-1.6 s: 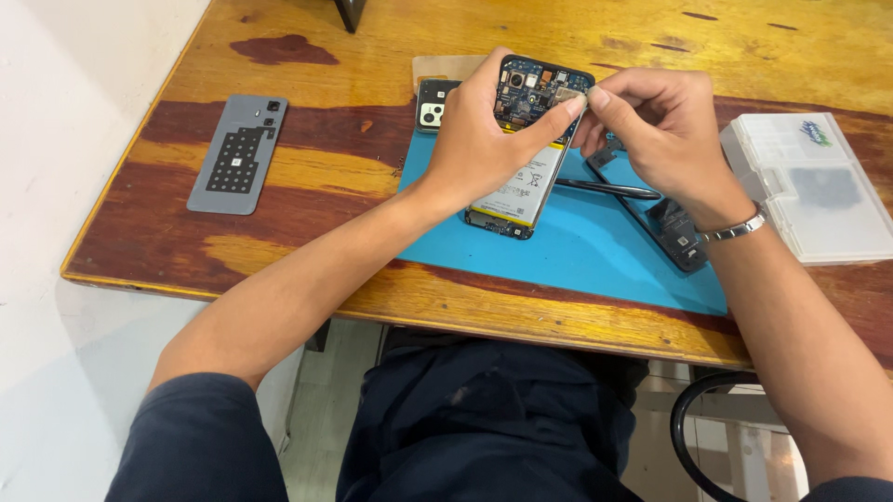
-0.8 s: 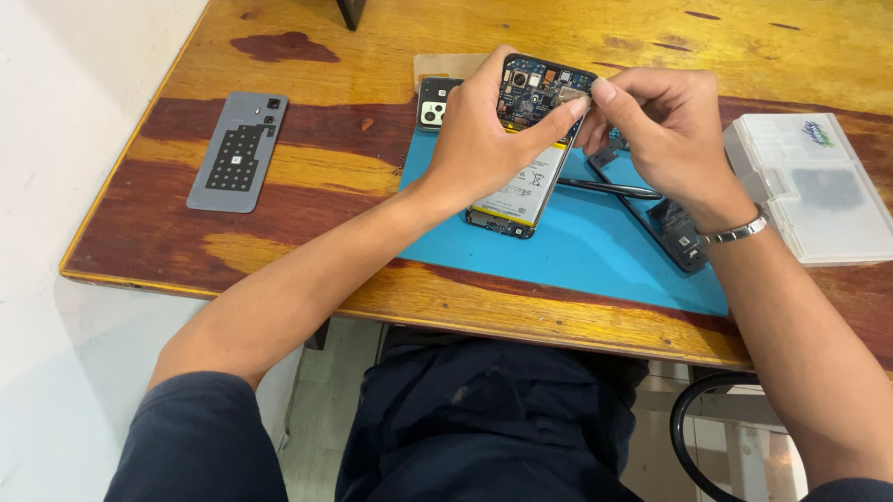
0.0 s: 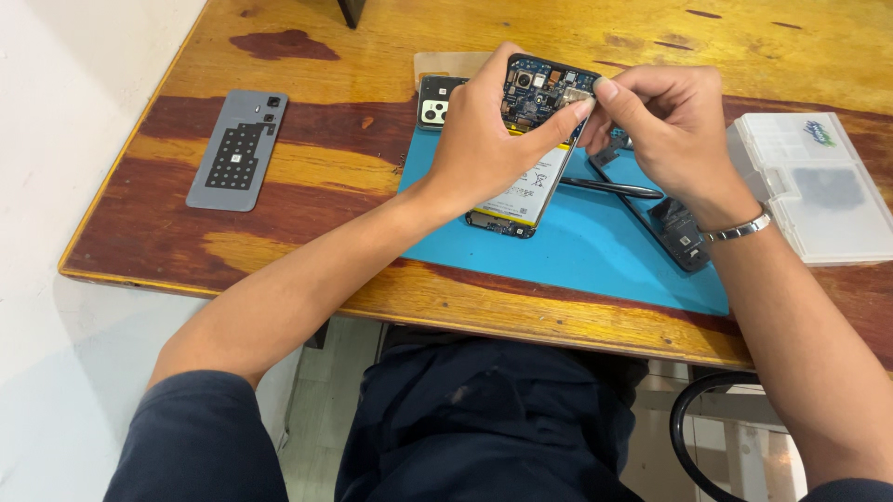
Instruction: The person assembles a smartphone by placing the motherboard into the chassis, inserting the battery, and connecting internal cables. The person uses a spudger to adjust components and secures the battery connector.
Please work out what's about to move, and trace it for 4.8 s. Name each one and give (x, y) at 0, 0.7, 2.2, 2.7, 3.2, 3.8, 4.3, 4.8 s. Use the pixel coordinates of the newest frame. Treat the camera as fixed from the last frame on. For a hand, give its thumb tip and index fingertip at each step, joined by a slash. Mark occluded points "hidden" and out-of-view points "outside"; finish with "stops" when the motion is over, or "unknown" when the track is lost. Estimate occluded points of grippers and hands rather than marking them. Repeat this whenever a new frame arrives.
right hand: (603, 88)/(591, 112) (601, 94)/(590, 108) (604, 102)/(590, 109) (603, 101)/(594, 111) (604, 100)/(597, 113) (606, 104)/(600, 122) (604, 99)/(593, 113) (595, 106)/(588, 112)

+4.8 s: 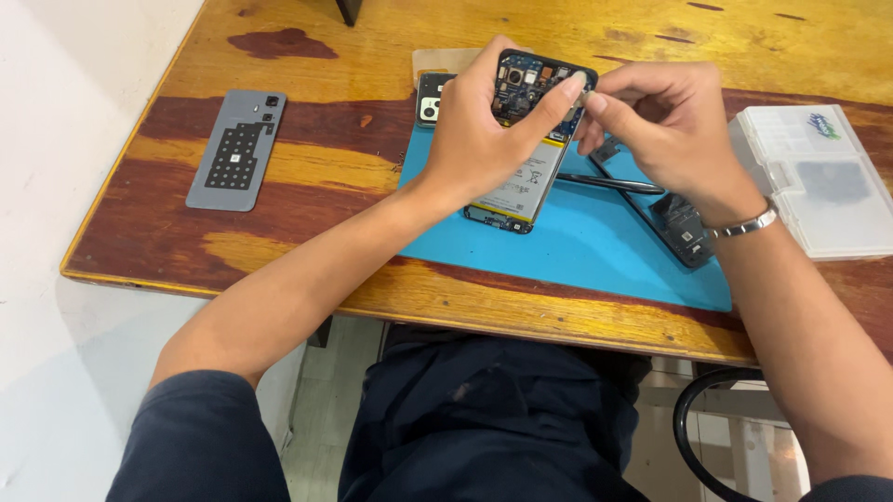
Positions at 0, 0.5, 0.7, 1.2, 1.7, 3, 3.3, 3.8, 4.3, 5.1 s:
left hand: (578, 90)/(543, 87) (575, 85)/(531, 94) (558, 72)/(527, 85) (554, 72)/(509, 94) (554, 73)/(511, 93) (555, 70)/(513, 90) (561, 77)/(515, 94) (566, 83)/(517, 99) (571, 88)/(541, 87) (566, 90)/(540, 95)
right hand: (592, 99)/(585, 105) (579, 97)/(572, 106) (585, 104)/(602, 58) (572, 100)/(592, 71) (574, 97)/(583, 72) (576, 97)/(575, 68) (590, 85)/(585, 63) (590, 86)/(576, 84) (589, 89)/(575, 87) (585, 97)/(577, 85)

